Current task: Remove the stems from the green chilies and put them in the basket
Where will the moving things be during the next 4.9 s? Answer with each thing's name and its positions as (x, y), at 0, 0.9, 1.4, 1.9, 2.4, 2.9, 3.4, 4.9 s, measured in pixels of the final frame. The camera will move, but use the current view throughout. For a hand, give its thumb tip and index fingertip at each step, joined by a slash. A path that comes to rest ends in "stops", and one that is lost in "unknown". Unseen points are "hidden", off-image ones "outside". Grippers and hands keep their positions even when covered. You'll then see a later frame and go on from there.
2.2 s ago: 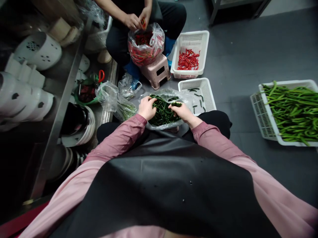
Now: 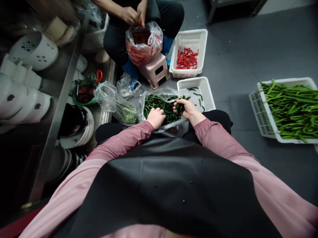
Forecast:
bunch of green chilies: (180, 106) (173, 108) (177, 108) (173, 105) (170, 107) (176, 106) (177, 106) (170, 110)
left hand: (164, 117)/(164, 118) (168, 114)/(168, 116) (168, 120)/(168, 120) (167, 101)/(166, 102) (166, 116)/(163, 119) (162, 118)/(162, 116) (161, 119)/(160, 117) (165, 104)/(158, 107)
right hand: (175, 101)/(176, 102) (166, 106)/(168, 108) (173, 106)/(174, 103) (166, 106)/(167, 105) (166, 111)/(167, 109) (171, 103)/(172, 104) (169, 105)/(172, 106) (165, 116)/(165, 112)

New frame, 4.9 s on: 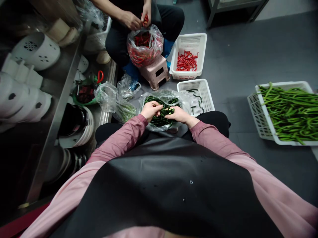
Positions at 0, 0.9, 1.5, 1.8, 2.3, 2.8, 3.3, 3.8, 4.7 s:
bunch of green chilies: (170, 111) (197, 101) hidden hidden hidden hidden hidden hidden hidden
bunch of green chilies: hidden hidden hidden (163, 112) (164, 112) (164, 113) (169, 105) (172, 107) (172, 113)
left hand: (165, 105)/(159, 108) (166, 119)/(166, 119) (159, 109)/(159, 108) (165, 106)/(167, 107) (166, 103)/(164, 107) (163, 107)/(159, 114) (172, 113)/(169, 118) (170, 111)/(167, 117) (169, 112)/(168, 116)
right hand: (165, 116)/(165, 113) (205, 81)/(204, 83) (165, 116)/(163, 113) (160, 113)/(160, 115) (164, 116)/(164, 117) (165, 114)/(166, 116) (167, 103)/(167, 105) (173, 99)/(170, 106) (171, 116)/(171, 115)

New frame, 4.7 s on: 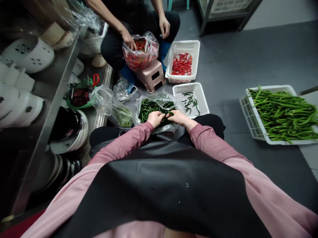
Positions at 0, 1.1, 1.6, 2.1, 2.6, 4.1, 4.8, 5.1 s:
bunch of green chilies: (168, 115) (163, 117) (167, 112) (168, 116) (165, 120) (165, 117) (167, 107) (179, 99)
left hand: (165, 114)/(164, 118) (162, 116)/(160, 117) (147, 109)/(149, 106) (162, 104)/(163, 113) (161, 109)/(161, 115) (153, 108)/(154, 108) (163, 113)/(162, 115) (166, 120)/(162, 120)
right hand: (167, 118)/(167, 117) (164, 118)/(163, 114) (163, 115)/(166, 115) (166, 122)/(172, 120) (160, 123)/(162, 125) (158, 111)/(161, 112) (161, 108)/(164, 107) (172, 98)/(173, 102)

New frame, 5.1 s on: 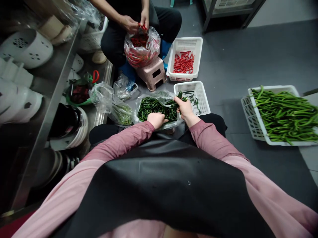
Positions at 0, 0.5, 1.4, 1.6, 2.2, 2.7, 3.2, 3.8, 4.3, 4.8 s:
bunch of green chilies: (180, 99) (178, 102) (176, 104) (176, 105) (175, 107) (169, 110) (170, 109) (167, 108) (167, 114) (196, 100)
left hand: (167, 119)/(162, 120) (165, 113)/(164, 115) (164, 114)/(164, 120) (166, 116)/(162, 119) (169, 123)/(166, 120) (163, 107)/(161, 111) (164, 112)/(165, 106) (161, 113)/(161, 119) (159, 114)/(159, 118) (155, 121)/(156, 118)
right hand: (174, 97)/(174, 101) (170, 103)/(173, 104) (169, 108)/(171, 110) (172, 108)/(174, 109) (174, 112)/(176, 112) (163, 115)/(162, 111) (165, 110)/(165, 109) (161, 112)/(162, 108) (163, 114)/(162, 108) (196, 83)/(200, 82)

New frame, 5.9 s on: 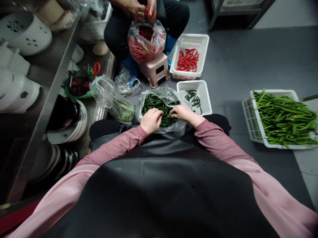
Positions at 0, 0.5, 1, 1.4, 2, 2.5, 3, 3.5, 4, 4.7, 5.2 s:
bunch of green chilies: hidden (174, 106) (169, 107) (169, 109) (168, 108) (169, 108) (171, 109) (184, 101) (174, 111) (186, 106) (181, 106)
left hand: (162, 117)/(164, 114) (166, 108)/(164, 110) (170, 113)/(166, 115) (167, 110)/(162, 113) (171, 113)/(169, 116) (166, 112)/(163, 118) (168, 115)/(165, 115) (169, 117)/(165, 117) (167, 115)/(164, 117) (167, 118)/(166, 112) (170, 115)/(168, 115)
right hand: (171, 117)/(169, 115) (173, 99)/(169, 99) (169, 99)/(166, 100) (167, 110)/(165, 108) (165, 105)/(167, 106) unknown

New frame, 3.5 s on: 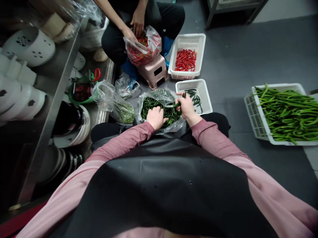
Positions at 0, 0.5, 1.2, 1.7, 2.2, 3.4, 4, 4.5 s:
bunch of green chilies: (182, 100) (172, 111) (183, 106) (179, 106) (176, 109) (180, 112) (173, 120) (175, 122)
left hand: (168, 117)/(164, 117) (165, 115)/(162, 117) (166, 118)/(165, 112) (169, 115)/(168, 115) (162, 114)/(163, 113) (166, 116)/(167, 114) (167, 114)/(164, 114) (162, 117)/(161, 119)
right hand: (175, 98)/(176, 97) (167, 117)/(167, 115) (174, 99)/(179, 103) (171, 107)/(173, 105) (169, 109)/(174, 110) (174, 109)/(175, 110) (167, 119)/(167, 117) (167, 120)/(169, 121)

